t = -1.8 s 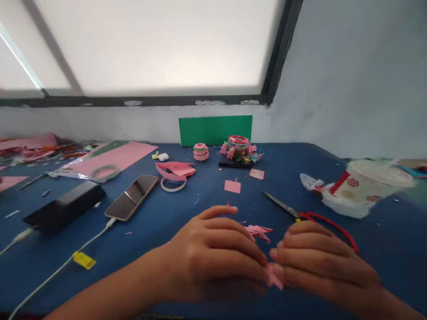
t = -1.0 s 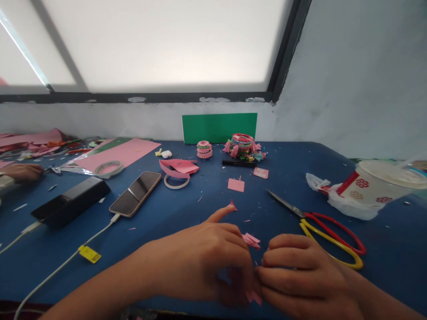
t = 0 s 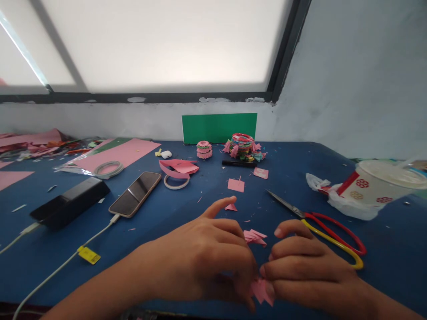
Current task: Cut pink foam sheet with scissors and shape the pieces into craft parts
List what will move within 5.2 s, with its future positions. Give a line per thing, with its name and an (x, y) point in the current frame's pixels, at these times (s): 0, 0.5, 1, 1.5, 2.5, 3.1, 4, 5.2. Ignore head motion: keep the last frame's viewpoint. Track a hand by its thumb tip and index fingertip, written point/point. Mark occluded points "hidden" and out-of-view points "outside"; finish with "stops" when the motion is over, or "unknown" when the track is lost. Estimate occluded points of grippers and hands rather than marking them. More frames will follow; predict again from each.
pink spiky paper ring: (252, 258) (252, 255) (255, 254) (255, 251) (234, 231) (224, 213) (235, 224) (242, 228)
small folded pink triangle: (231, 207) (231, 207) (231, 207) (231, 207) (231, 207) (234, 206) (238, 205) (241, 207)
left hand: (255, 305)/(236, 296) (254, 305)/(236, 290) (261, 299)/(246, 290) (255, 263)/(257, 254) (241, 225)/(243, 226) (224, 193)/(226, 191) (235, 207)/(239, 207) (240, 211)/(246, 208)
right hand: (286, 284)/(267, 292) (273, 276)/(263, 284) (291, 279)/(269, 281) (269, 261)/(261, 253) (248, 207)/(244, 220) (224, 210)/(224, 212) (240, 208)/(240, 210) (242, 209)/(251, 214)

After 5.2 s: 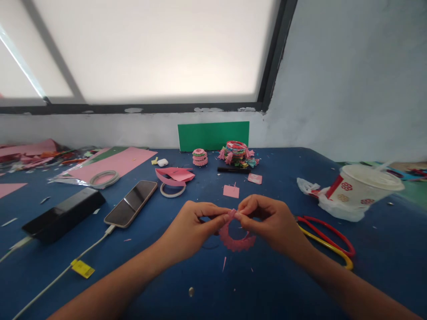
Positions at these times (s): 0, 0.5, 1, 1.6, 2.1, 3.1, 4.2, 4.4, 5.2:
pink spiky paper ring: (236, 234) (234, 244) (236, 236) (244, 229) (241, 237) (234, 247) (236, 248) (237, 247) (240, 251)
small folded pink triangle: (233, 213) (235, 220) (239, 215) (246, 226) (256, 261) (245, 272) (249, 276) (248, 276) (245, 241)
left hand: (233, 217)/(239, 214) (235, 223)/(242, 218) (235, 218)/(241, 215) (233, 237)/(243, 231) (236, 269)/(250, 265) (232, 281)/(235, 278) (236, 283)/(233, 286) (234, 283)/(232, 284) (235, 246)/(237, 244)
right hand: (236, 216)/(245, 220) (235, 226)/(240, 226) (241, 215)/(238, 217) (249, 235)/(243, 232) (267, 258)/(260, 256) (257, 267)/(244, 274) (264, 264)/(246, 268) (269, 262)/(247, 271) (246, 243)/(238, 246)

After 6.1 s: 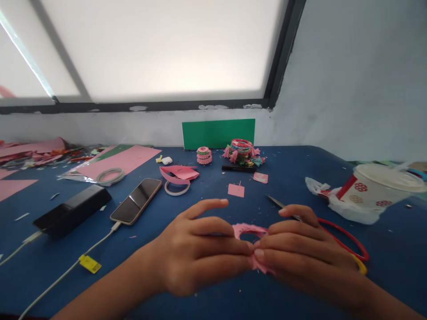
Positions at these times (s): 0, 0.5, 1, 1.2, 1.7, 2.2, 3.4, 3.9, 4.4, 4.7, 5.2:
pink spiky paper ring: (251, 242) (258, 253) (256, 246) (258, 250) (265, 251) (266, 258) hidden (228, 208) (230, 203) (232, 206) (232, 206)
small folded pink triangle: (262, 264) (275, 286) (272, 274) (274, 282) (280, 286) (280, 295) hidden hidden hidden hidden hidden
curved pink strip: (171, 176) (171, 176) (171, 176) (171, 176) (171, 176) (171, 176) (171, 176) (169, 171) (157, 167) stops
left hand: (240, 261)/(254, 266) (247, 271)/(257, 268) (239, 262)/(253, 262) (243, 271)/(257, 271) (256, 275)/(257, 273) (258, 292)/(267, 283) (193, 192)/(197, 185) (174, 174)/(181, 173) (197, 176)/(195, 167) (228, 192)/(230, 179) (232, 188)/(230, 183)
right hand: (260, 257)/(257, 261) (273, 258)/(262, 271) (265, 259)/(261, 263) (271, 263)/(260, 269) (259, 224)/(249, 225) (259, 246)/(255, 251) unknown

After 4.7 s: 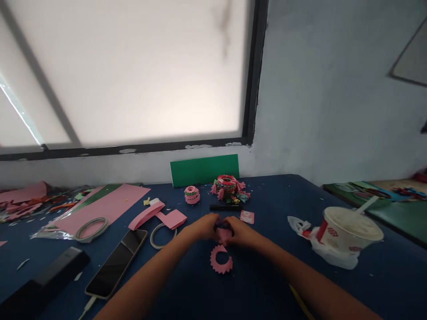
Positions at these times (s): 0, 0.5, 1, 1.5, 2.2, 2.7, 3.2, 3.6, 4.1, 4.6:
pink square sheet: (224, 235) (225, 236) (226, 245) outside (227, 313) (227, 315) (228, 313) (228, 312) (232, 316) (232, 317)
left hand: (219, 243)/(221, 224) (224, 235)/(222, 228) (219, 243)/(221, 243) (225, 311)/(222, 298) (222, 311)/(226, 305) (219, 308)/(225, 308) (215, 309)/(223, 312) (213, 313)/(223, 315) (226, 319)/(231, 316) (225, 315)/(231, 315)
right hand: (226, 243)/(223, 227) (231, 222)/(231, 221) (232, 254)/(231, 248) (237, 311)/(236, 314) (230, 307)/(225, 305) outside outside outside outside outside

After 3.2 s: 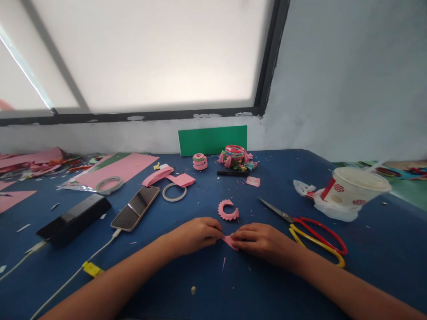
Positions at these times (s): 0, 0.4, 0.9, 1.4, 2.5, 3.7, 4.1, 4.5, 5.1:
pink square sheet: (230, 241) (231, 241) (234, 243) (234, 244) (234, 244) (253, 237) (252, 237) (257, 235) (251, 246)
left hand: (219, 239)/(226, 242) (217, 241)/(225, 243) (228, 245)/(232, 245) (227, 242)/(232, 244) (227, 251)/(227, 251) (238, 231)/(234, 232) (230, 232)/(230, 238) (246, 235)/(247, 221) (251, 240)/(251, 238)
right hand: (239, 248)/(230, 247) (240, 249)/(231, 248) (239, 247)/(232, 249) (242, 248)/(229, 247) (240, 247)/(228, 244) (263, 215)/(259, 223) (245, 240)/(252, 254) (252, 238)/(252, 249) (247, 249)/(250, 266)

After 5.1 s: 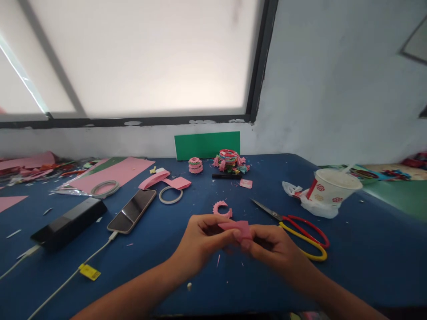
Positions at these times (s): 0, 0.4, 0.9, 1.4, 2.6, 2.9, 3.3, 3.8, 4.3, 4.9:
pink square sheet: (238, 229) (235, 235) (226, 230) (216, 195) (202, 186) (202, 187) (202, 186) (200, 187) (205, 191) (211, 194)
red and yellow scissors: (281, 220) (280, 221) (282, 220) (271, 205) (238, 226) stops
left hand: (241, 233)/(242, 231) (231, 252)/(234, 255) (219, 242)/(231, 236) (221, 199)/(210, 178) (209, 189)/(213, 199) (211, 191)/(214, 199) (210, 191)/(214, 197) (210, 190)/(216, 198) (215, 194)/(219, 203) (218, 198)/(222, 208)
right hand: (238, 241)/(241, 257) (276, 220)/(281, 219) (287, 229)/(291, 226) (261, 209)/(257, 204) (223, 241)/(231, 241) (225, 239)/(230, 241) (228, 240)/(232, 240) (230, 238)/(231, 242) (233, 235)/(236, 241) (224, 235)/(233, 240)

